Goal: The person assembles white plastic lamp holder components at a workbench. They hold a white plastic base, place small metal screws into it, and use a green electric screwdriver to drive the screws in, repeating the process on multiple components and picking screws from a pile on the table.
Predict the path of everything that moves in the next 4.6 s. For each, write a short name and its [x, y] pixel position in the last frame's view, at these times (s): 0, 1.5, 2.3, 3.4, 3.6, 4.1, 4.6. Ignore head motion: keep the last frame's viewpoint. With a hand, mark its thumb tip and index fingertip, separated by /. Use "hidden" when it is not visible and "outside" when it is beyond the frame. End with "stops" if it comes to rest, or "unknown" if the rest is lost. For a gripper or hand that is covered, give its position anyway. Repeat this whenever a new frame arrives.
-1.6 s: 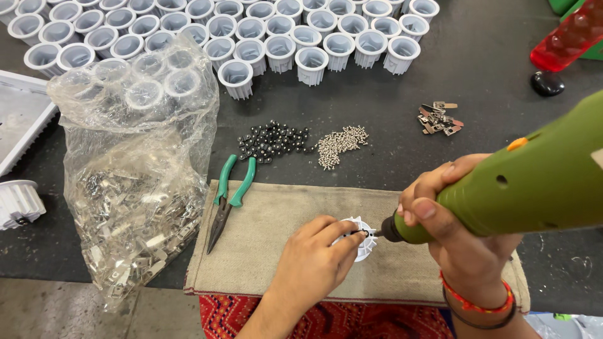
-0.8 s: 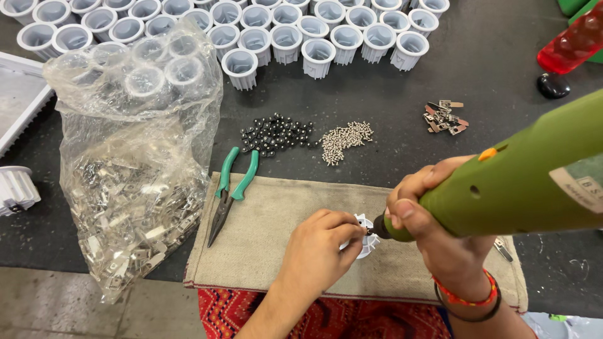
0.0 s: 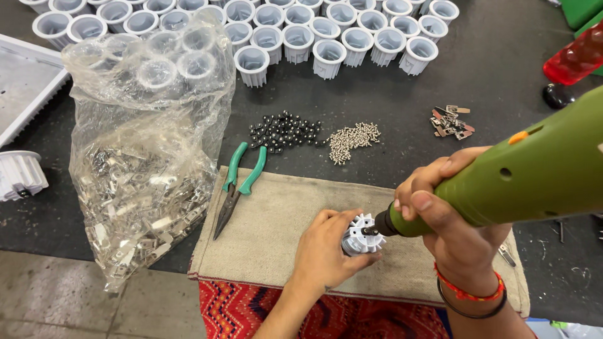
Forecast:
green electric screwdriver: [518, 175] [550, 164] [512, 180] outside stops
white plastic lamp holder base: [363, 235] [354, 227] [357, 229] [345, 234] [348, 234] [350, 235] [355, 237]
left hand: [378, 257]/[360, 212] [366, 247]/[352, 213] [367, 250]/[353, 216] [359, 249]/[337, 202] [360, 248]/[339, 203] [364, 251]/[342, 203] [368, 256]/[347, 201]
right hand: [423, 196]/[449, 173] [411, 193]/[440, 166] [411, 202]/[439, 179] [447, 111]/[435, 97] [434, 98]/[437, 79] [428, 141]/[429, 135] [398, 230]/[402, 223]

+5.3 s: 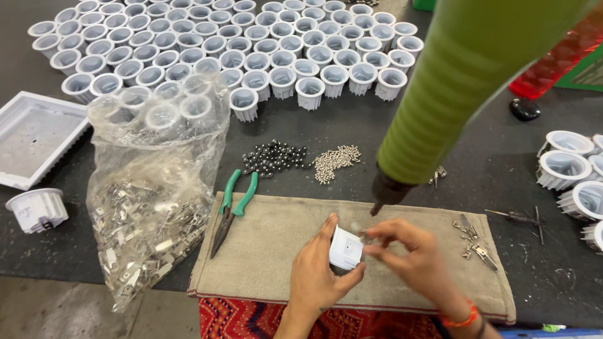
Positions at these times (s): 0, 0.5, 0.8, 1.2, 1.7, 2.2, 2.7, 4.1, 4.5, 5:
metal spring clip: [362, 234] [347, 244] [349, 244] [348, 245] [348, 250] [348, 247] [347, 246] [350, 250] [351, 246] [350, 237]
left hand: [360, 265]/[330, 214] [355, 266]/[332, 216] [355, 267]/[334, 216] [358, 262]/[344, 219] [356, 255]/[341, 221] [354, 257]/[344, 219] stops
right hand: [368, 253]/[370, 233] [352, 259]/[353, 241] [352, 257]/[354, 241] [350, 257]/[353, 248] [348, 180]/[344, 174] [353, 244]/[349, 219] [347, 240]/[346, 225] [340, 179]/[340, 177] [365, 250]/[363, 240] [362, 255]/[356, 246]

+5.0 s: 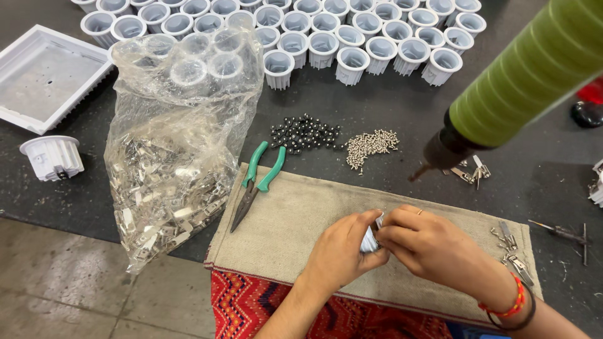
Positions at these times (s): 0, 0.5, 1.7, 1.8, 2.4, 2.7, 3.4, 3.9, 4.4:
small silver screw: hidden hidden hidden hidden [382, 239] [389, 229] hidden hidden hidden
right hand: [388, 250]/[383, 240] [388, 246]/[387, 239] [389, 247]/[385, 238] [390, 248]/[386, 239] [393, 248]/[388, 237] [395, 240]/[391, 229] [392, 246]/[384, 235] [390, 241]/[387, 235] [392, 240]/[387, 237]

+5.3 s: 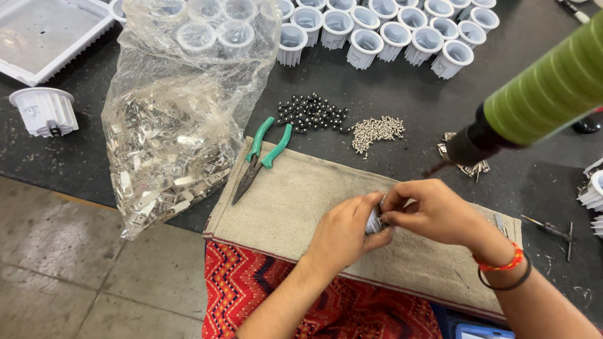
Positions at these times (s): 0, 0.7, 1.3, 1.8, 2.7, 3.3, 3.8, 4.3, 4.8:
green electric screwdriver: [561, 83] [532, 167] [513, 196] [507, 199] [501, 227] [549, 191] [583, 188] [541, 207] [543, 175]
white plastic lamp holder base: [374, 218] [380, 217] [379, 217] [380, 217] [381, 220] [353, 241] [367, 226] stops
metal spring clip: [381, 217] [384, 220] [384, 221] [385, 222] [390, 230] hidden hidden hidden hidden
small silver screw: [382, 218] [387, 223] [387, 221] [388, 222] [392, 229] hidden hidden hidden hidden
left hand: [391, 233]/[378, 193] [395, 228]/[378, 192] [396, 228]/[378, 193] [397, 228]/[380, 193] [404, 238]/[386, 202] [369, 267]/[340, 207] [381, 241]/[372, 193] [378, 246]/[368, 205] [378, 245]/[365, 198]
right hand: [392, 213]/[393, 209] [510, 159]/[526, 151] [487, 187]/[509, 182] [478, 191]/[500, 186] [505, 240]/[523, 216] [498, 190]/[521, 178] [469, 195]/[492, 180] [440, 210]/[462, 196] [428, 196]/[444, 180]

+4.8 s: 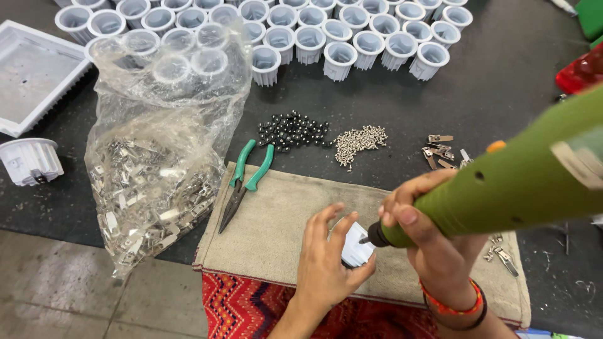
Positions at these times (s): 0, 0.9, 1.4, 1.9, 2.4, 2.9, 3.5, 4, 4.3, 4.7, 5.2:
green electric screwdriver: [514, 184] [548, 66] stops
white plastic lamp holder base: [356, 245] [353, 230] [354, 231] [352, 230] [351, 229] [349, 232] [349, 233] [354, 233] stops
metal spring clip: hidden hidden [397, 186] [357, 225] [359, 228] [358, 229] [353, 225] [359, 236] stops
left hand: [371, 257]/[351, 212] [366, 243]/[344, 202] [367, 242]/[345, 202] [366, 243]/[345, 202] [364, 243]/[347, 201] [361, 245]/[352, 201] [362, 242]/[354, 202] [366, 246]/[361, 207] stops
right hand: [406, 210]/[421, 192] [425, 153]/[429, 145] [408, 197]/[409, 188] [367, 241]/[365, 232] [363, 241]/[367, 224] [359, 240]/[363, 224] [363, 235]/[363, 225] [350, 166]/[350, 162] [350, 167]/[351, 164] [354, 168]/[355, 164] [357, 167]/[360, 165]

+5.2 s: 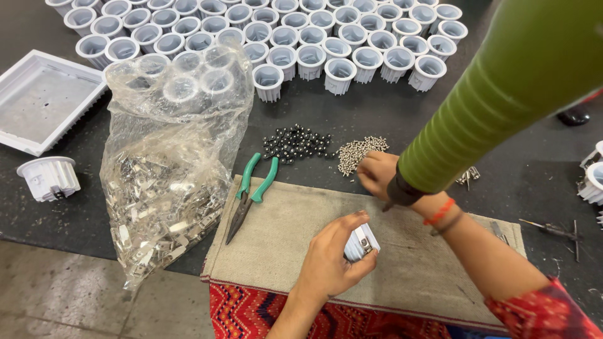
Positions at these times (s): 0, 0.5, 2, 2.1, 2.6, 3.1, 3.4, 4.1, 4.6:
green electric screwdriver: [514, 85] [514, 85] [514, 85] [514, 85] [514, 85] [518, 171] [530, 222] [525, 224] [522, 223]
right hand: [360, 177]/[363, 175] [379, 255]/[373, 242] [380, 251]/[376, 240] [381, 251]/[376, 241] [464, 141]/[458, 145] [461, 171]/[483, 158] [465, 215]/[487, 205] [461, 214]/[481, 206] [457, 212]/[478, 205]

